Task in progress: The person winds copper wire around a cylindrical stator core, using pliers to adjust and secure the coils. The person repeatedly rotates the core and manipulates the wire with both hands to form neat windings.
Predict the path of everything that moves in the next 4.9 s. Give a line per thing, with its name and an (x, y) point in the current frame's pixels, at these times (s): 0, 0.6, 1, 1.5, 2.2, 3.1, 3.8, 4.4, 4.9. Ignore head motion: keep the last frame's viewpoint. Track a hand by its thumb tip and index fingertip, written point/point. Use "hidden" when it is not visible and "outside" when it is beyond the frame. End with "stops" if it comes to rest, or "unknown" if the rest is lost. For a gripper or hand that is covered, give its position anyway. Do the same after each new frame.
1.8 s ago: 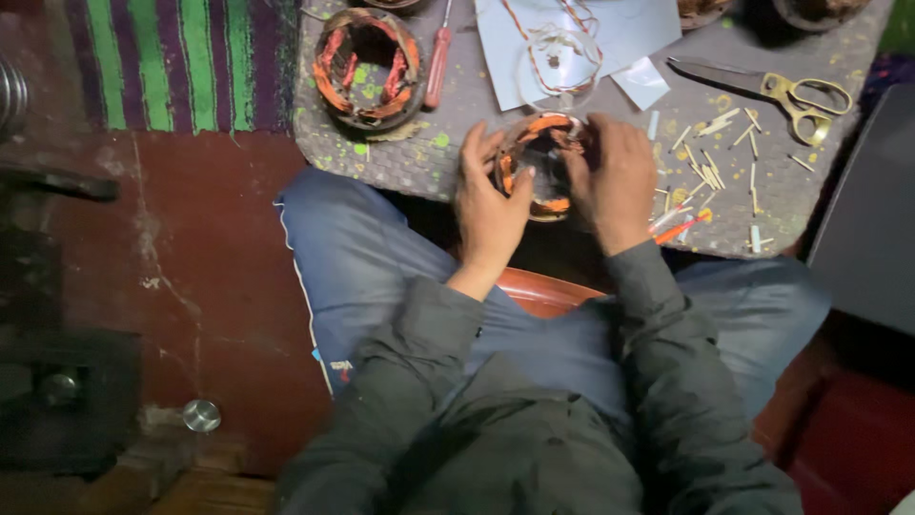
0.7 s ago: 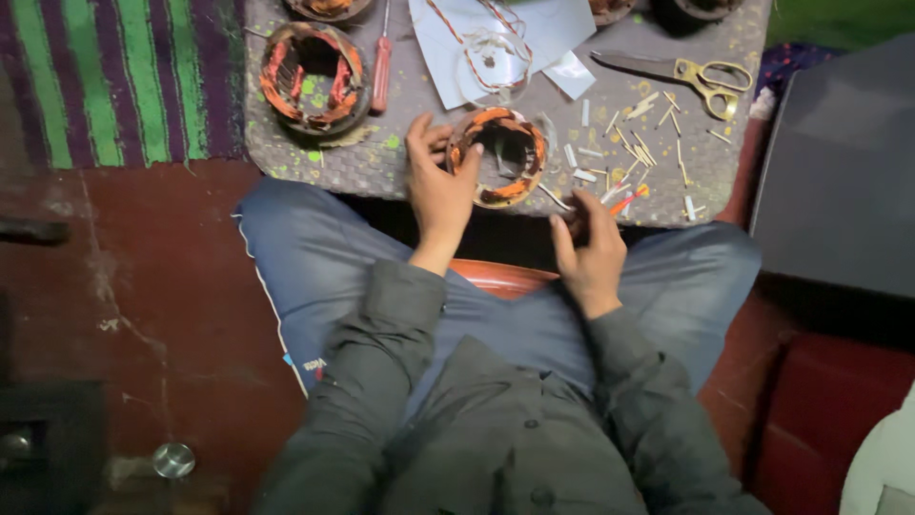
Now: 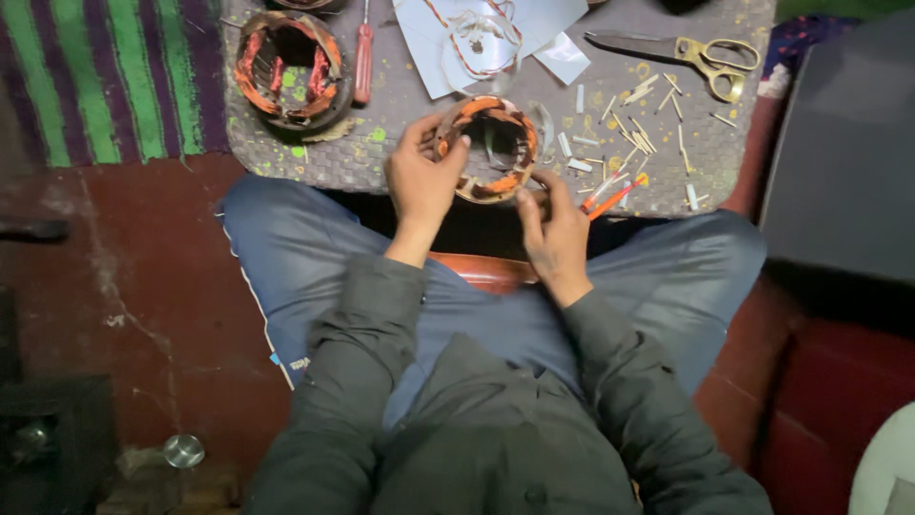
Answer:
copper-wound stator core: (489, 149) (395, 128) (368, 128) (432, 116) (436, 121) (444, 111) stops
gold-handled scissors: (683, 50) (683, 50) (683, 50) (683, 50) (682, 43) (651, 300) (535, 205) (527, 209) (511, 203)
looped white insulation strips: (503, 86) (503, 86) (531, 71) (559, 66) stops
left hand: (464, 139)/(440, 116) (366, 151)/(317, 107) (336, 143)/(286, 103) (438, 125)/(394, 81) (462, 128)/(420, 88) (427, 98)/(414, 67) (438, 103)/(428, 68) stops
right hand: (523, 193)/(534, 174) (468, 218)/(467, 179) (460, 159)/(474, 104) (543, 153)/(536, 131) (680, 66)/(681, 38) (621, 295)/(635, 281) (516, 197)/(497, 157) (506, 205)/(476, 158) (486, 191)/(479, 160)

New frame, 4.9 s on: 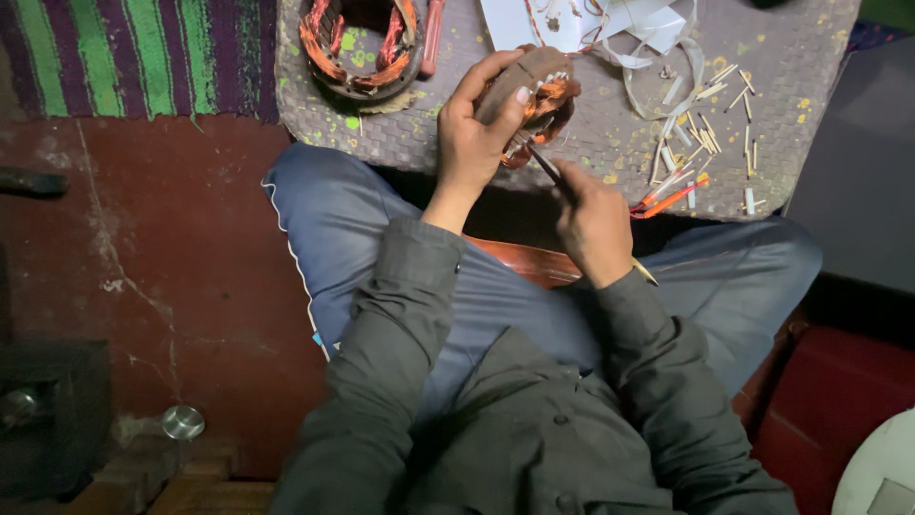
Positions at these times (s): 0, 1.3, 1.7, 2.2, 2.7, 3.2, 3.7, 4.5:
copper-wound stator core: (529, 104) (505, 97) (510, 100) (512, 102) (509, 98) (511, 100) (501, 94) (498, 94)
gold-handled scissors: (580, 205) (590, 202) (599, 194) (589, 199) (571, 210) (564, 195) (573, 209) (562, 194)
left hand: (522, 93)/(514, 56) (483, 81)/(478, 49) (491, 83)/(486, 52) (495, 85)/(491, 54) (491, 84)/(485, 50) (498, 87)/(492, 53) (477, 76)/(470, 45) (473, 76)/(468, 47)
right hand: (555, 189)/(553, 155) (572, 196)/(547, 158) (573, 195)/(536, 146) (570, 198)/(536, 154) (547, 201)/(537, 164) (532, 174)/(535, 162) (543, 185)/(558, 179) (530, 170)/(534, 143)

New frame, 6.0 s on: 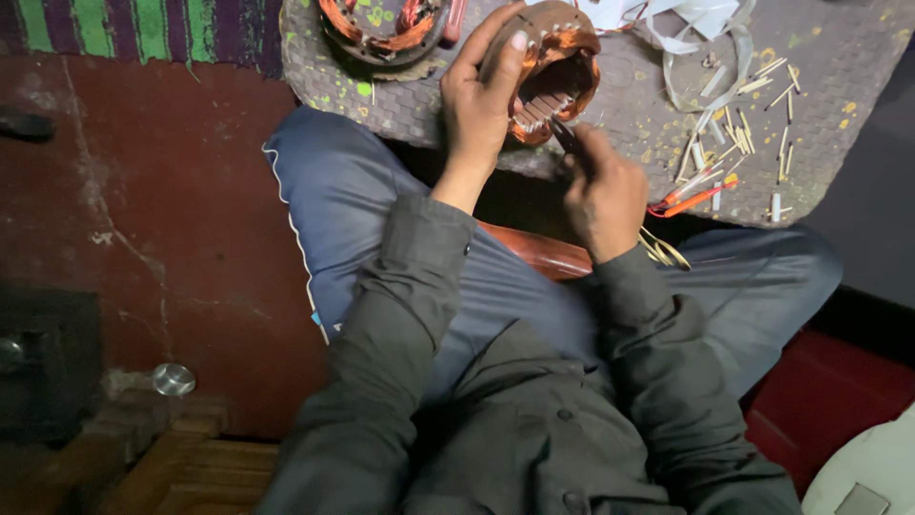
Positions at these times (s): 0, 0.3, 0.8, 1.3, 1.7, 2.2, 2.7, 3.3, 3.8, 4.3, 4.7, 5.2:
gold-handled scissors: (606, 183) (598, 184) (605, 186) (608, 183) (622, 182) (631, 190) (626, 191) (616, 197) (603, 193) (607, 189) (595, 179) (850, 199)
left hand: (518, 43)/(517, 11) (514, 43)/(513, 11) (523, 43)/(506, 8) (542, 124)/(479, 31) (536, 125)/(486, 25) (537, 119)/(492, 18) (525, 110)/(487, 18) (539, 117)/(493, 22) (539, 132)/(485, 29) (535, 129)/(488, 24) (536, 129)/(480, 31) (532, 96)/(487, 35)
right hand: (578, 159)/(574, 128) (575, 162)/(572, 127) (572, 159)/(576, 128) (568, 155)/(573, 127) (578, 161)/(575, 126) (591, 181)/(573, 134) (579, 179)/(567, 141) (581, 172)/(571, 142) (555, 161)/(563, 134) (562, 157)/(568, 126) (553, 152)/(558, 126) (805, 158)/(818, 127)

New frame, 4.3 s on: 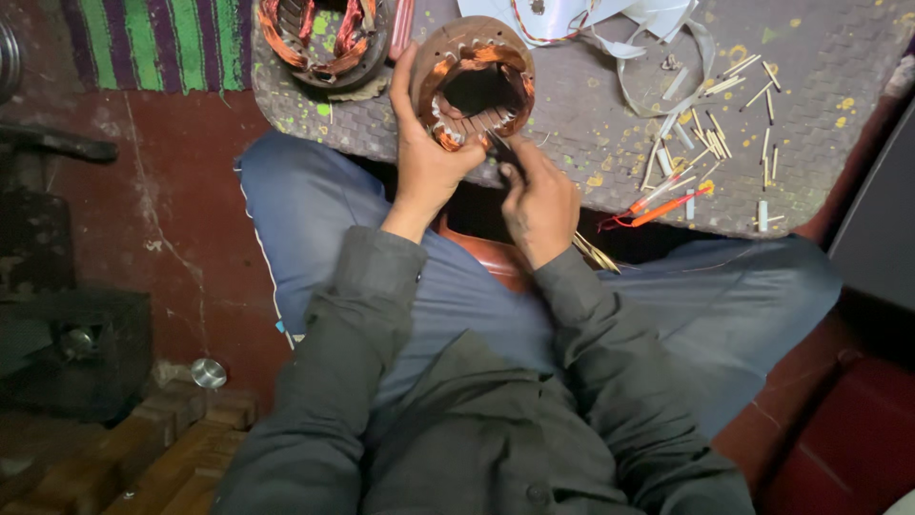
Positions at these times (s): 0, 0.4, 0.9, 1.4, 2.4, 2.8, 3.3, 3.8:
copper-wound stator core: (473, 84) (472, 85) (474, 87) (485, 95) (491, 97) (494, 94) (491, 108) (476, 104)
gold-handled scissors: (540, 196) (527, 187) (753, 204) (697, 130) (693, 115) stops
left hand: (480, 140)/(411, 47) (482, 140)/(407, 53) (464, 109)/(418, 55) (433, 91)/(425, 65) (466, 104)/(444, 68) (468, 105)/(444, 69) (461, 109)/(461, 54) (435, 80)/(421, 59)
right hand: (508, 165)/(509, 135) (497, 161)/(499, 136) (722, 161)/(729, 128) (668, 106)/(647, 64) (491, 137)/(497, 127) (514, 138)/(520, 125) (760, 73)/(821, 31) (686, 124)/(710, 83)

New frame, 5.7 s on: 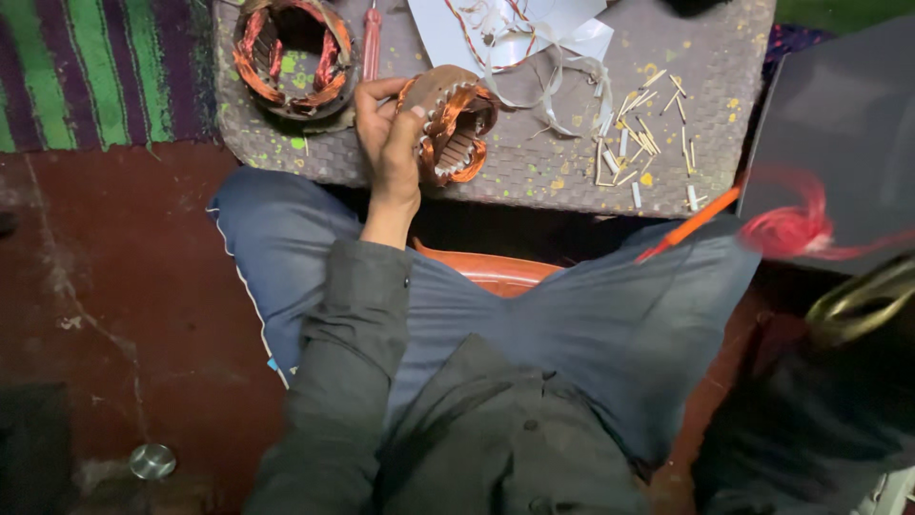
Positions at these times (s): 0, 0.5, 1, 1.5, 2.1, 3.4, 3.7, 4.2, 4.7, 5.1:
gold-handled scissors: (875, 293) (695, 108) (571, 217) (606, 132) (574, 245) (541, 211) (529, 214) (537, 209) (529, 226) (534, 212)
looped white insulation strips: (565, 83) (565, 83) (565, 83) (554, 54) (560, 35) stops
red lead wire with orange sleeve: (729, 215) (664, 66) (628, 79) stops
left hand: (415, 110)/(400, 84) (405, 93)/(402, 88) (399, 90)/(398, 86) (403, 91)/(402, 87) stops
right hand: (907, 169)/(899, 200) (690, 65)/(705, 59) (547, 190)/(558, 168) (576, 112)/(579, 87) (545, 236)/(535, 201) (496, 193)/(490, 185) (491, 196)/(491, 191) (492, 198)/(492, 187) (486, 209)/(499, 197) (484, 192)/(502, 186)

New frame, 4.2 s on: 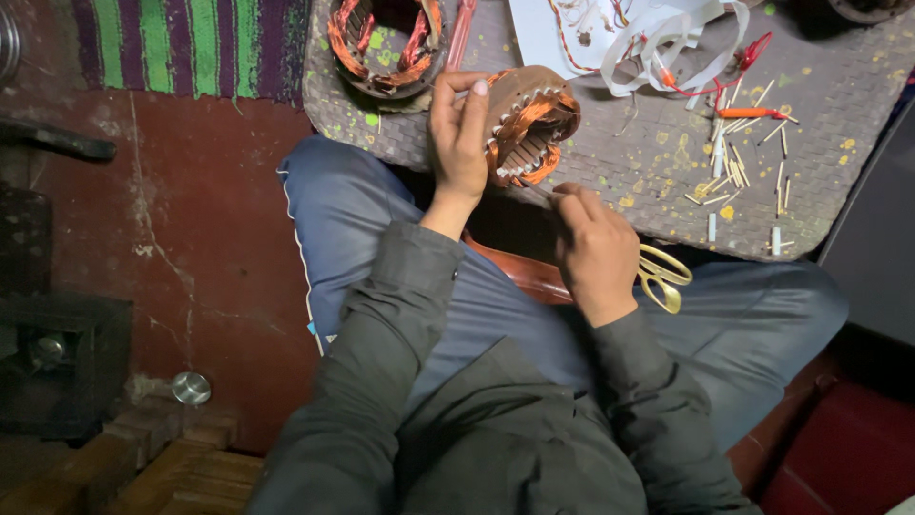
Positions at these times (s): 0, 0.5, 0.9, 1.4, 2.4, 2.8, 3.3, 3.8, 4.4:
gold-handled scissors: (600, 236) (587, 251) (596, 238) (598, 226) (594, 226) (595, 226) (595, 226) (595, 224) (570, 240)
right hand: (554, 215)/(556, 203) (545, 223)/(560, 214) (546, 206)/(566, 203) (546, 203)/(566, 202) (544, 203)/(565, 203) (543, 205)/(565, 202) (546, 204)/(567, 200) (543, 204)/(565, 201) (536, 210)/(545, 212)

